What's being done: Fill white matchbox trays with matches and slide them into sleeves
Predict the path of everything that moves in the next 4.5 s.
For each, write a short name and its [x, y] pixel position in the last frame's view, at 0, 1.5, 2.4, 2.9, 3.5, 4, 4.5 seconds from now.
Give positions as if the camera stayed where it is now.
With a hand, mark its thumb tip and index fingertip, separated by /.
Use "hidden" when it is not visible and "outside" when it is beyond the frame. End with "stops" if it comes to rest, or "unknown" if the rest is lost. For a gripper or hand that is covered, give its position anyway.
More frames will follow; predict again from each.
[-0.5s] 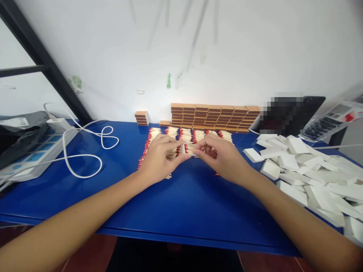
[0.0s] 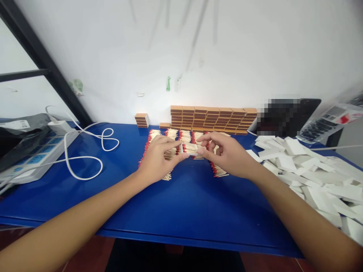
white matchbox tray: [190, 149] [199, 136] [195, 138] [194, 140] [192, 143] [194, 142] hidden
orange matchbox sleeve: [165, 125] hidden [180, 134] [179, 135] [180, 137] [183, 137] [190, 146]
small bunch of red-tipped matches: [191, 148] [199, 134] [195, 137] [195, 138] [193, 142] [195, 140] hidden
right hand: [198, 150]/[198, 144] [201, 143]/[206, 138] [196, 146]/[204, 140] [196, 147]/[204, 141] [194, 152]/[201, 145] [194, 149]/[199, 143] [191, 155]/[193, 145]

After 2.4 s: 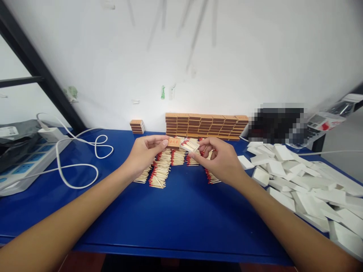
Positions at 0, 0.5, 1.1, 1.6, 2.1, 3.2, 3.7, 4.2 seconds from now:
orange matchbox sleeve: [174, 142] [173, 143] [174, 145] [177, 145] [184, 154] [147, 128] [149, 131] [148, 132]
left hand: [172, 141]/[170, 138] [172, 139]/[171, 137] [172, 140]/[171, 137] [174, 143]/[171, 135] [178, 151]/[178, 143] [124, 125]/[125, 123] [133, 135]/[131, 127] [134, 134]/[133, 126]
right hand: [190, 154]/[198, 147] [190, 155]/[198, 148] [188, 159]/[195, 152] [188, 157]/[193, 150] [185, 163]/[187, 153] [153, 131]/[156, 130] stops

